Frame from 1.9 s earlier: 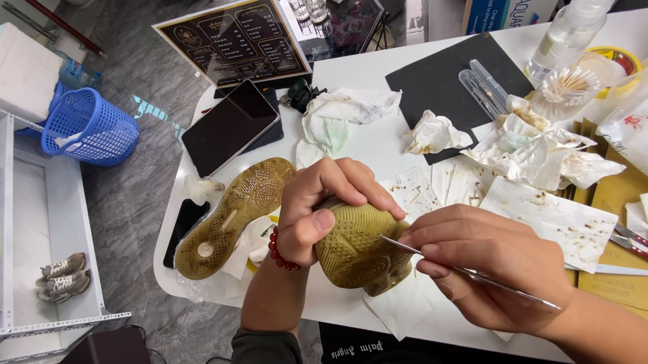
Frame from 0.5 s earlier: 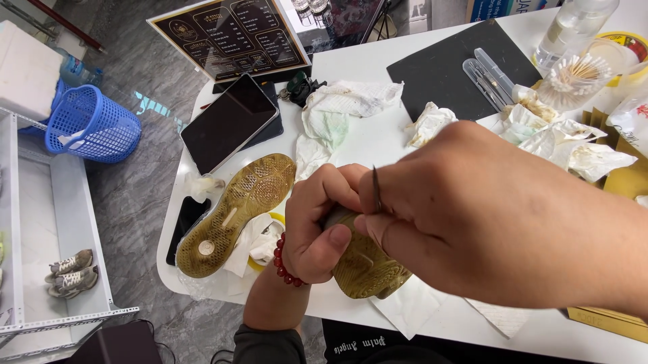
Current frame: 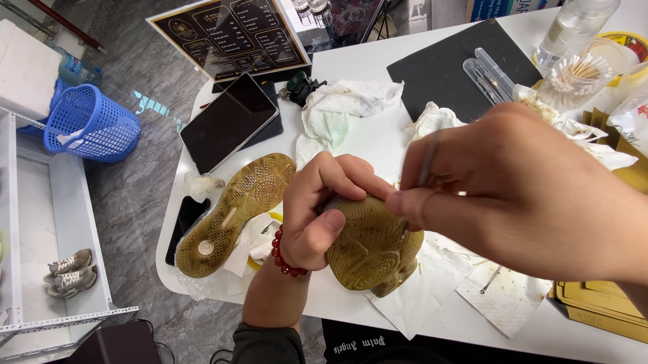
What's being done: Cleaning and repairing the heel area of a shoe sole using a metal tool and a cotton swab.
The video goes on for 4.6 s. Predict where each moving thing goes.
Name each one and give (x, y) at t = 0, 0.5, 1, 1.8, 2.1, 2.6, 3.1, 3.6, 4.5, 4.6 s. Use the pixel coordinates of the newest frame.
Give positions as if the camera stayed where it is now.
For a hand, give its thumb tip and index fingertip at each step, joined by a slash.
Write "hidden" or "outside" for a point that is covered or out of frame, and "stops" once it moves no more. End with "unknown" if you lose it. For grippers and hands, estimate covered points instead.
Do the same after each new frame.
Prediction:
olive-yellow rubber shoe sole: (371, 245) (377, 244) (377, 248) (367, 255) (367, 256) (376, 249) (377, 250) (380, 251) (370, 259) (380, 257)
thin metal pick tool: (419, 184) (513, 222) (493, 242) (397, 207) (379, 188) (435, 192) (501, 259) (498, 277) (454, 215) (450, 210)
left hand: (338, 214)/(350, 202) (344, 211)/(353, 197) (348, 222)/(359, 206) (346, 221)/(363, 205) (349, 224)/(360, 205) (347, 222)/(362, 204) (349, 222)/(361, 209) stops
right hand: (395, 214)/(418, 207) (463, 229)/(461, 228) (441, 242)/(439, 233) (383, 232)/(422, 234) (382, 222)/(410, 219) (417, 217)/(438, 221) (448, 250)/(448, 240) (431, 259)/(433, 241) (393, 240)/(426, 240) (428, 235)/(457, 237)

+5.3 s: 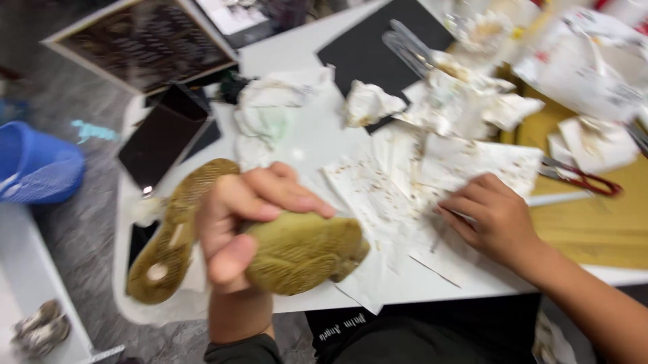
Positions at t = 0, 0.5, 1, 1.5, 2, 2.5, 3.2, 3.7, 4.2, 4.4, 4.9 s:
olive-yellow rubber shoe sole: (302, 252) (284, 234) (263, 217) (261, 209) (260, 207) (253, 203) (252, 208) (250, 215) (244, 236) (237, 246) (240, 248)
thin metal pick tool: (439, 231) (469, 237) (466, 248) (474, 255) stops
left hand: (254, 239)/(268, 223) (225, 216)/(237, 191) (216, 207)/(211, 192) (215, 195)/(213, 182) (222, 193)/(224, 180) (217, 195)/(225, 180) (214, 196)/(221, 186) (211, 199)/(219, 183) (205, 222)/(218, 206) (202, 236)/(213, 220) (208, 237)/(223, 224)
right hand: (445, 212)/(445, 203) (477, 237)/(477, 228) (476, 258)/(459, 242) (486, 235)/(474, 224) (460, 171)/(464, 169) (418, 206)/(418, 200) (499, 23)/(497, 16) (482, 44)/(464, 49) (501, 43)/(477, 52) (508, 42)/(488, 48) (520, 40)/(501, 47)

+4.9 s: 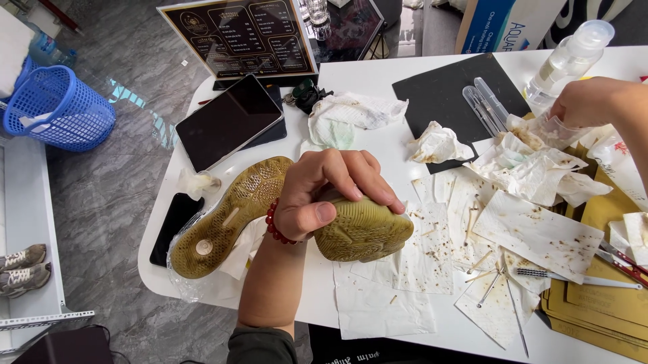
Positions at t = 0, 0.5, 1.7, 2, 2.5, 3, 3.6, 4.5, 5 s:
olive-yellow rubber shoe sole: (362, 229) (364, 226) (368, 227) (374, 232) (376, 231) (373, 235) (372, 238) (375, 240) (375, 242)
white cotton swab: hidden (594, 80) (419, 216) (422, 228) (439, 243) (440, 251) (428, 253) (437, 271) (429, 272)
left hand: (333, 209)/(350, 200) (335, 204)/(351, 193) (343, 205)/(355, 190) (351, 214)/(362, 201) (352, 212)/(363, 199) (351, 219)/(364, 205) (351, 222)/(362, 208) (357, 229)/(367, 210) (352, 229)/(360, 214)
right hand: (580, 120)/(558, 121) (599, 77)/(604, 82) (431, 233)/(424, 215) (423, 233)/(426, 224) (420, 243)/(420, 221) (412, 232)/(417, 217) (407, 240)/(411, 231) (414, 239)/(413, 234) (408, 239)/(407, 234)

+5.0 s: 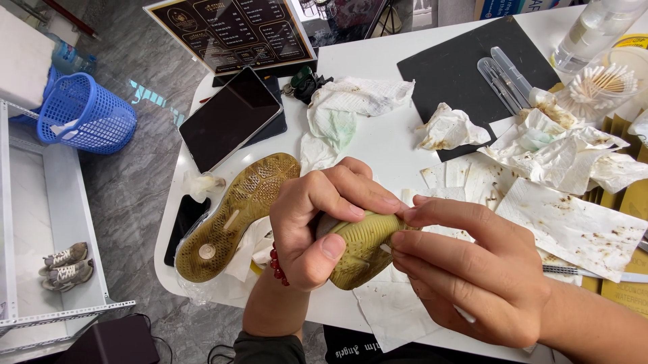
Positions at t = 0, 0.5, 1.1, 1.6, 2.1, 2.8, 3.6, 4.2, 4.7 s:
white cotton swab: (427, 283) (430, 283) (436, 291) (438, 288) (432, 285) (449, 272) (437, 280) (433, 278) (431, 282)
right hand: (406, 244)/(401, 240) (407, 247)/(410, 242) (405, 253)/(412, 252) (410, 249)/(417, 247) (409, 242)/(412, 240) (414, 251)/(423, 236) (410, 249)/(413, 241) (407, 245)/(409, 237) (399, 251)/(407, 243)

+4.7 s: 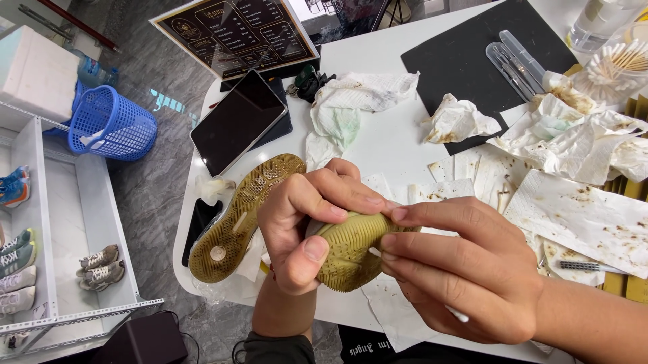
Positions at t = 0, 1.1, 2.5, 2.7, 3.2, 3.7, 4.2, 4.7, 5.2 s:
olive-yellow rubber shoe sole: (353, 250) (355, 252) (357, 268) (357, 264) (356, 261) (353, 260) (346, 248) stops
white cotton swab: (418, 284) (430, 275) (429, 286) (424, 296) (418, 296) (417, 289) (422, 261) (421, 263) (419, 266)
left hand: (323, 238)/(329, 223) (328, 241)/(334, 226) (334, 256)/(340, 238) (330, 254)/(336, 240) (327, 250)/(333, 236) (326, 246)/(335, 233) (311, 230)/(323, 216) stops
right hand: (388, 253)/(392, 245) (394, 253)/(399, 243) (398, 260)/(404, 250) (386, 260)/(403, 261) (386, 260)/(399, 259) (387, 260)/(395, 253) (387, 247)/(391, 233) stops

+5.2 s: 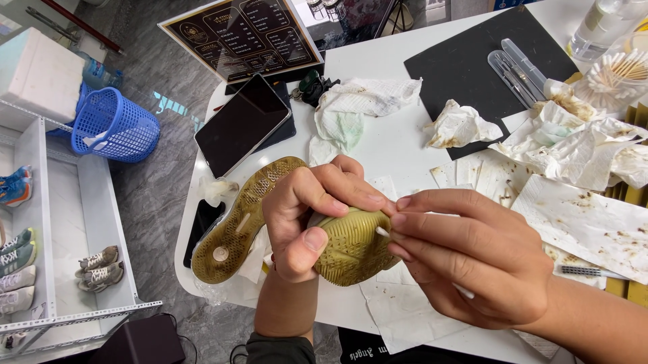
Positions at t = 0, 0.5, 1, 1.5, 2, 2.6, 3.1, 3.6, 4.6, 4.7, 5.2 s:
white cotton swab: (425, 263) (425, 263) (426, 258) (422, 261) (423, 263) (418, 267) (416, 268) (419, 255) (421, 244) (426, 247) (444, 201)
right hand: (393, 240)/(397, 228) (396, 244)/(400, 233) (395, 236)/(399, 226) (393, 242)/(398, 227) (391, 244)/(397, 232) (383, 251)/(392, 240) (382, 254)/(387, 241) (390, 243)/(396, 229) (406, 240)/(404, 223) (421, 245)/(400, 219) (437, 221)/(433, 213)

